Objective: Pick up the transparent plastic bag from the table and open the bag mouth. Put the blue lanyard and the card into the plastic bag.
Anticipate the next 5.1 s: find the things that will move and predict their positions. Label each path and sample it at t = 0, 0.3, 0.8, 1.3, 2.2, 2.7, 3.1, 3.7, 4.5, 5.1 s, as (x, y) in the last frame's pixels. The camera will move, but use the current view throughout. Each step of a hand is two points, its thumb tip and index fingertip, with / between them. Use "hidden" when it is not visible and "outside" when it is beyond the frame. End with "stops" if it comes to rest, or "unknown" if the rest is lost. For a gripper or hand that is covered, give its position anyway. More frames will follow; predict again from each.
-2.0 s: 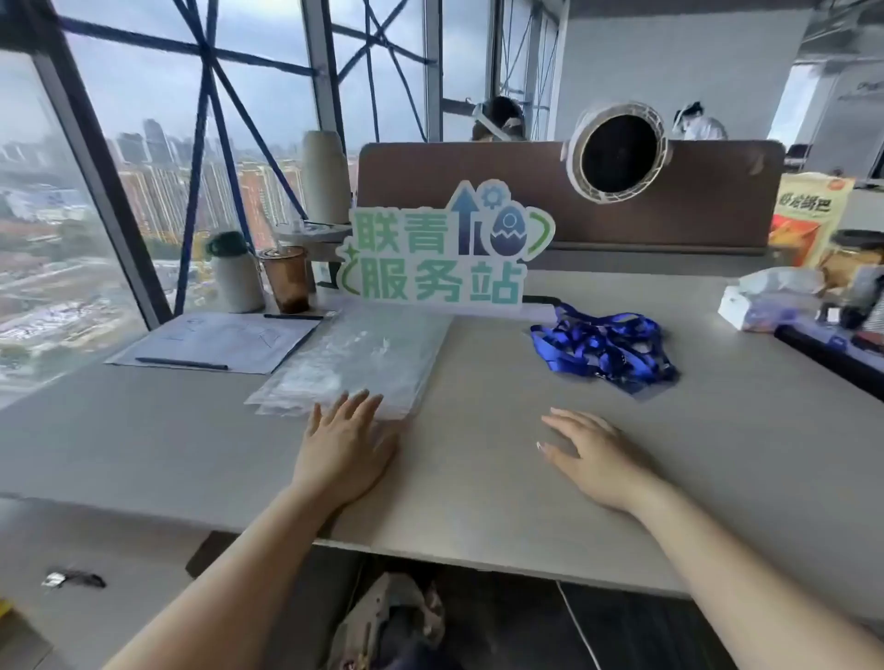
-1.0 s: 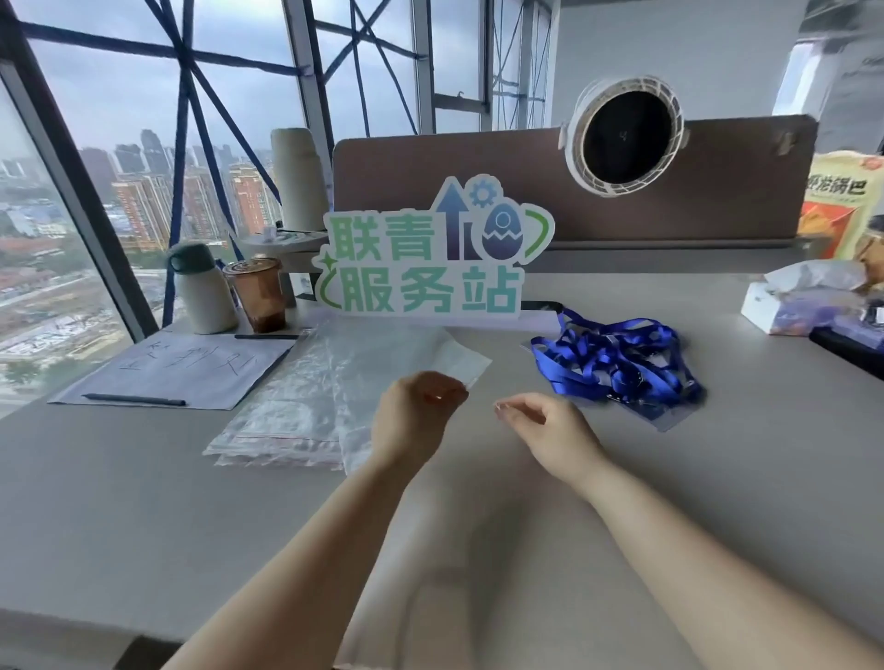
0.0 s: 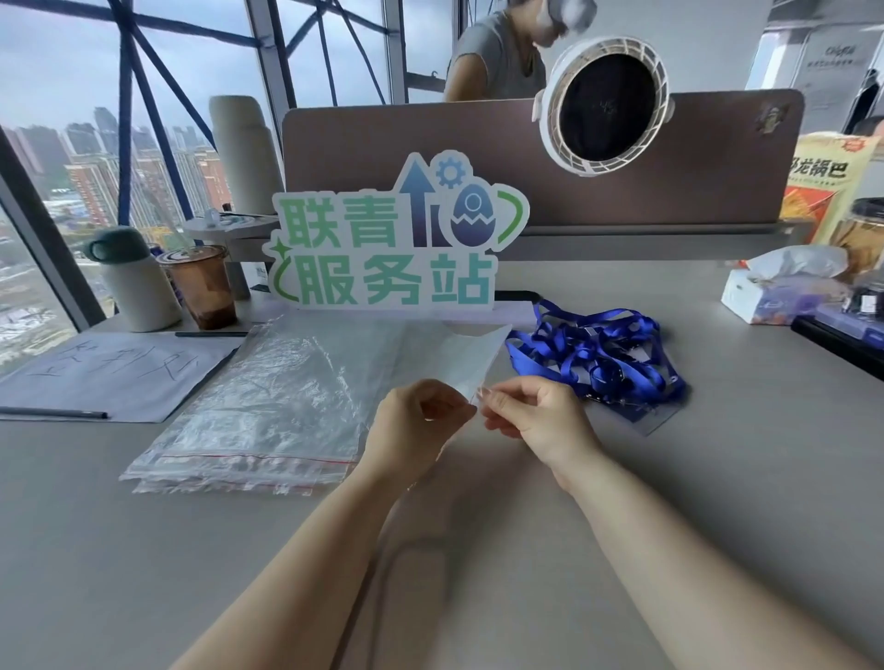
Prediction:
dark blue card in clear holder: (644, 412) (644, 412) (644, 412) (644, 412) (627, 415) (599, 435) (565, 431) (561, 438) (559, 420) (567, 448)
blue lanyard: (587, 363) (587, 363) (587, 363) (587, 363) (587, 363) (587, 363) (584, 377) (587, 372) (599, 369) (601, 397)
left hand: (472, 409)/(467, 413) (474, 406)/(466, 410) (457, 404)/(457, 409) (371, 358)/(366, 364) (533, 397)/(529, 377) (605, 470)/(571, 450) (594, 468)/(535, 428) (566, 472)/(509, 423) (516, 396)/(540, 382) (542, 408)/(549, 412)
right hand: (480, 388)/(481, 397) (484, 394)/(478, 398) (478, 400)/(482, 412) (521, 388)/(532, 400) (614, 428)/(612, 429) (640, 435)/(632, 418) (623, 416)/(622, 418) (672, 360)/(671, 364) (590, 402)/(584, 396) (608, 405)/(603, 385)

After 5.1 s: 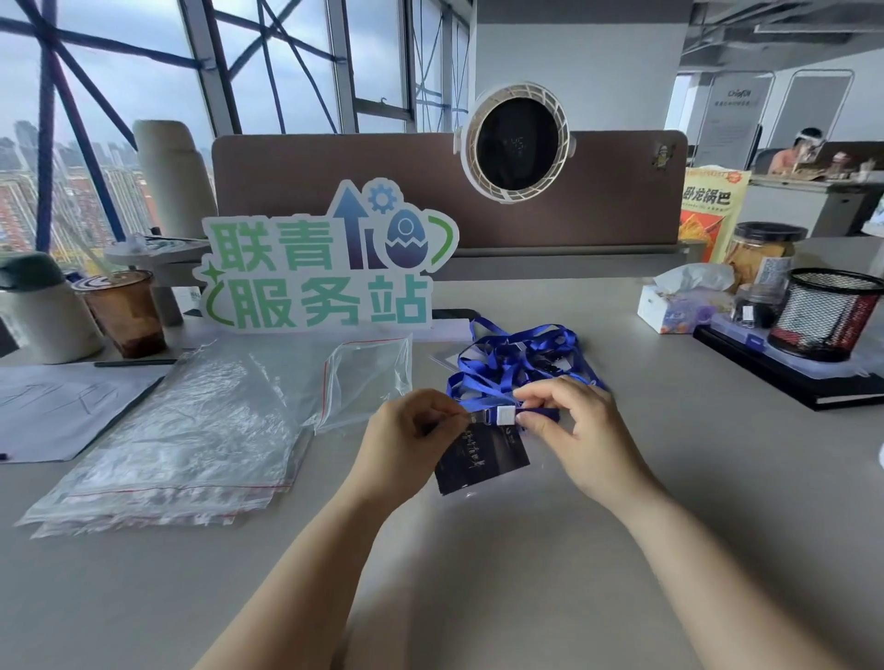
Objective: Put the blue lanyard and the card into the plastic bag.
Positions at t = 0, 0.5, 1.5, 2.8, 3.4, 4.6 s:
transparent zip plastic bag: (352, 383) (352, 383) (352, 383) (352, 383) (352, 383) (382, 381)
dark blue card in clear holder: (481, 456) (481, 472) (474, 459) (461, 454) (455, 434) (444, 387)
blue lanyard: (511, 406) (526, 406) (503, 428) (501, 432) (498, 428) (417, 400)
left hand: (461, 420)/(467, 423) (466, 432)/(477, 421) (468, 425)/(473, 414) (452, 419)/(456, 411) (391, 381)/(382, 363) (375, 422)/(402, 403)
right hand: (520, 414)/(516, 396) (537, 387)/(534, 387) (493, 416)/(507, 404) (484, 416)/(496, 414) (480, 407)/(505, 420) (424, 402)/(422, 408)

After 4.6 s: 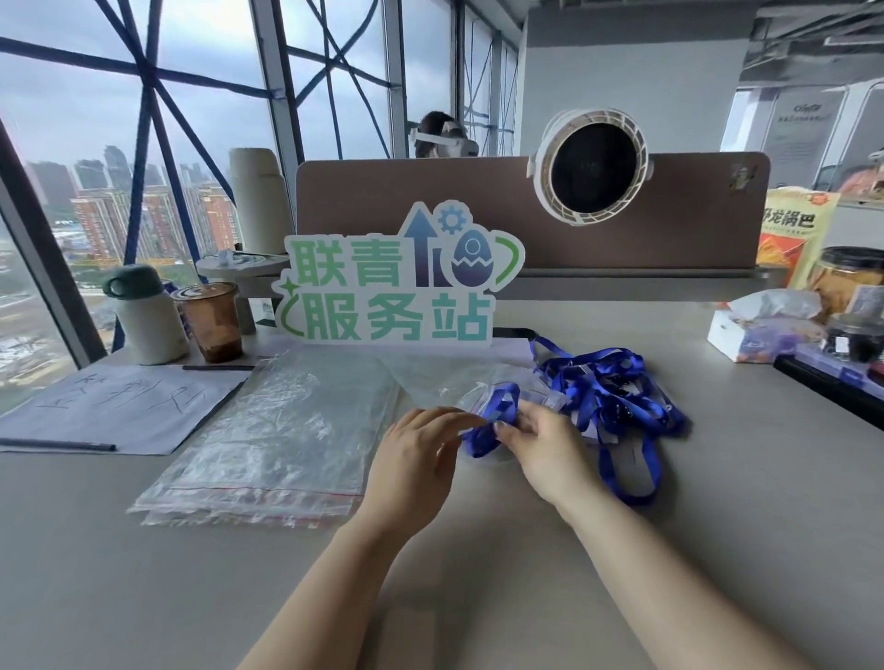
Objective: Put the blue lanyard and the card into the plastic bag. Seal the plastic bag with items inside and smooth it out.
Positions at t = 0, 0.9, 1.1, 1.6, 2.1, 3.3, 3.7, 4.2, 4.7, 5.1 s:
transparent zip plastic bag: (463, 398) (468, 403) (467, 402) (452, 405) (473, 398) (508, 356) (501, 304) (513, 448) (513, 546) (501, 501)
dark blue card in clear holder: (518, 407) (504, 421) (497, 420) (471, 431) (468, 420) (504, 470) (510, 407) (511, 443) (499, 469) (490, 435)
blue lanyard: (493, 419) (481, 424) (479, 422) (468, 424) (469, 414) (531, 462) (529, 398) (523, 441) (515, 484) (500, 438)
left hand: (451, 438)/(478, 420) (447, 442)/(461, 402) (449, 444)/(462, 401) (435, 421)/(427, 419) (446, 449)/(441, 393) (407, 192)/(415, 201) (396, 164)/(412, 168) (406, 443)/(413, 441) (428, 635)/(426, 615) (477, 539)/(473, 482)
right hand: (497, 421)/(496, 427) (514, 432)/(492, 424) (496, 454)/(478, 444) (549, 437)/(520, 415) (558, 388)/(555, 394) (624, 202)/(619, 206) (615, 170)/(609, 165) (627, 437)/(625, 442) (625, 614)/(639, 633) (525, 518)/(536, 463)

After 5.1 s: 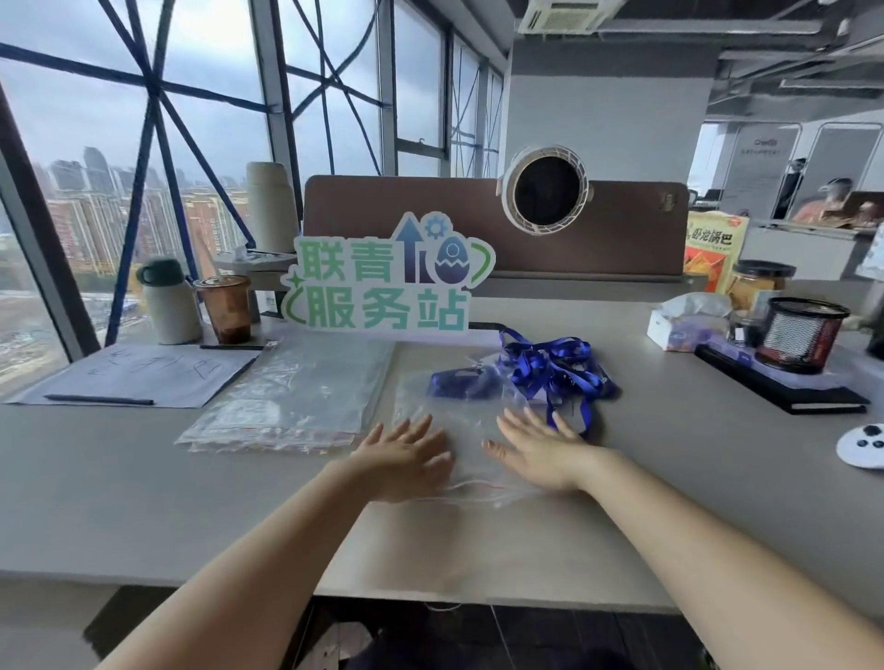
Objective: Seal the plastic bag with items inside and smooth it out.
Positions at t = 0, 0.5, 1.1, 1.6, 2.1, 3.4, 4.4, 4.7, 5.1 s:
transparent zip plastic bag: (467, 431) (464, 441) (466, 453) (464, 440) (465, 443) (474, 453) stops
dark blue card in clear holder: (460, 384) (464, 383) (462, 384) (464, 381) (468, 387) (466, 401) stops
left hand: (449, 461)/(447, 426) (457, 412)/(449, 385) (457, 396)/(453, 372) (448, 434)/(455, 401) (447, 479)/(457, 437) (495, 542)/(509, 504) (523, 542)/(524, 503) (451, 550)/(457, 507) (400, 546)/(417, 508)
right hand: (484, 442)/(497, 413) (475, 405)/(496, 384) (465, 391)/(474, 371) (476, 427)/(472, 398) (496, 480)/(485, 440) (558, 529)/(534, 505) (569, 524)/(538, 505) stops

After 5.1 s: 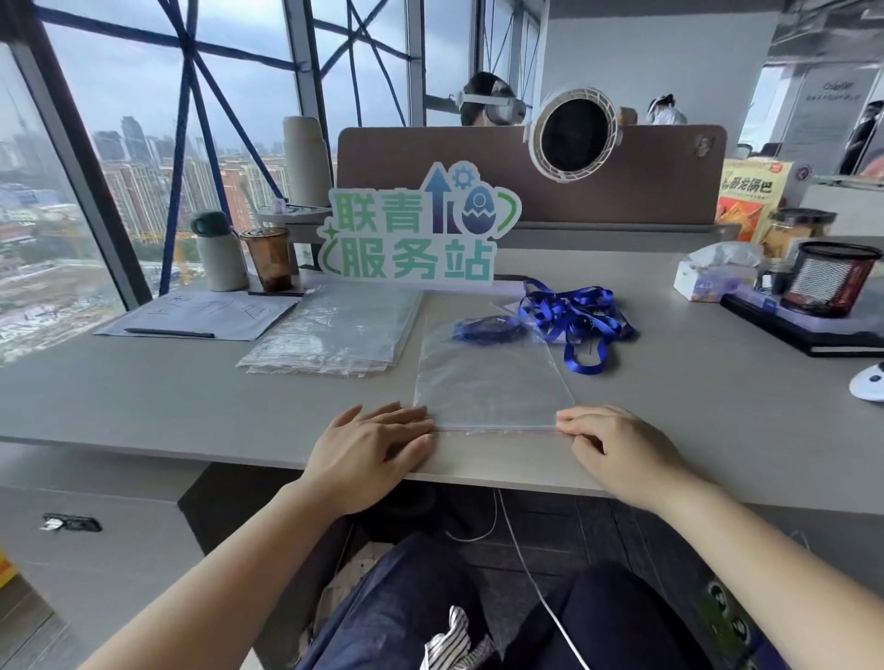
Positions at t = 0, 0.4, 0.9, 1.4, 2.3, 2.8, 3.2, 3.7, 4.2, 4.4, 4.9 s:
transparent zip plastic bag: (490, 373) (487, 374) (483, 378) (482, 371) (492, 371) (481, 364) (488, 370) (487, 386) (487, 377) (463, 361) (271, 391)
dark blue card in clear holder: (486, 330) (486, 330) (486, 330) (481, 330) (483, 334) (484, 336) (490, 366) (491, 377) (486, 366) (458, 358) (254, 384)
blue lanyard: (489, 329) (489, 329) (489, 329) (483, 328) (486, 331) (486, 333) (493, 363) (494, 374) (492, 362) (469, 351) (261, 377)
left hand: (428, 436)/(442, 416) (418, 434)/(428, 421) (409, 434)/(411, 425) (408, 395)/(410, 398) (461, 414)/(452, 371) (461, 387)/(446, 352) (428, 354)/(423, 362) (432, 363)/(415, 358) (424, 346)/(423, 349) (395, 339)/(390, 336) (186, 358)/(164, 349)
right hand: (578, 433)/(552, 423) (566, 431)/(553, 428) (569, 427)/(561, 429) (547, 425)/(548, 421) (534, 411)/(532, 363) (535, 373)/(532, 372) (535, 355)/(542, 347) (537, 360)/(548, 361) (544, 358)/(543, 360) (517, 356)/(518, 351) (311, 383)/(326, 361)

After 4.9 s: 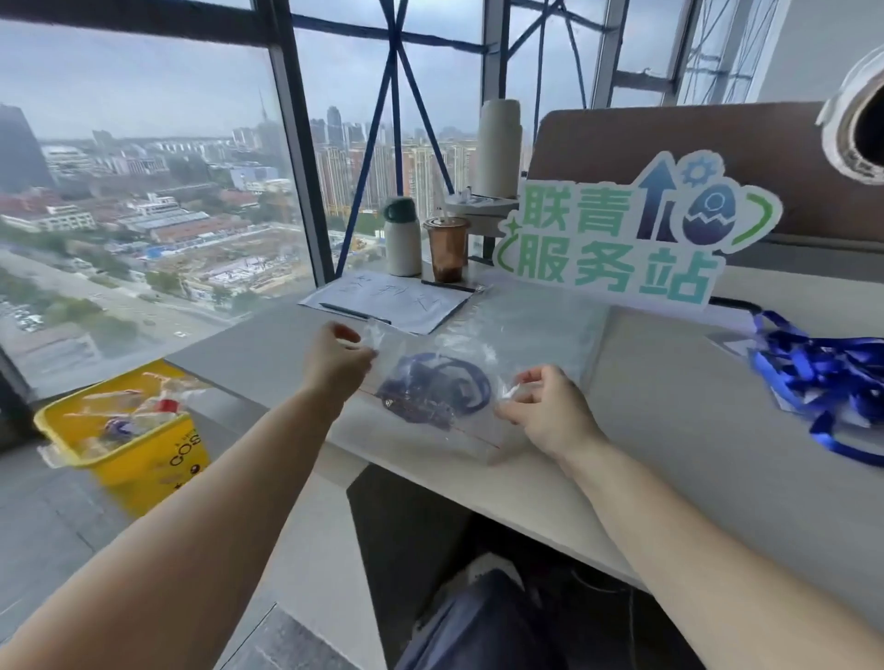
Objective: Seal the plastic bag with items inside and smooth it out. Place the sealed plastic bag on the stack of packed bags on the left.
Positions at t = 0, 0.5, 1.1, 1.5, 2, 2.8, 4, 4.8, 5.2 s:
transparent zip plastic bag: (435, 390) (388, 385) (362, 379) stops
dark blue card in clear holder: (431, 390) (380, 373) hidden hidden hidden hidden hidden hidden hidden
blue lanyard: (439, 384) (385, 372) hidden hidden hidden hidden hidden hidden hidden
transparent zip plastic bag: (518, 345) (518, 345) (527, 332) (556, 322) (722, 362) (743, 361) (750, 367) (734, 362) (706, 344)
left hand: (376, 352)/(360, 340) (335, 351)/(329, 343) (447, 373)/(432, 334) (540, 371)/(532, 325) (742, 426)/(744, 392) (731, 372)/(745, 376) (763, 393)/(777, 401) (689, 341)/(692, 321) (670, 334)/(682, 320)
right hand: (493, 406)/(512, 384) (419, 374)/(435, 353) (526, 370)/(531, 361) (607, 342)/(600, 344) (800, 404)/(792, 400) (841, 386)/(842, 385) (791, 388)/(792, 408) (811, 396)/(809, 407) (855, 429)/(847, 421)

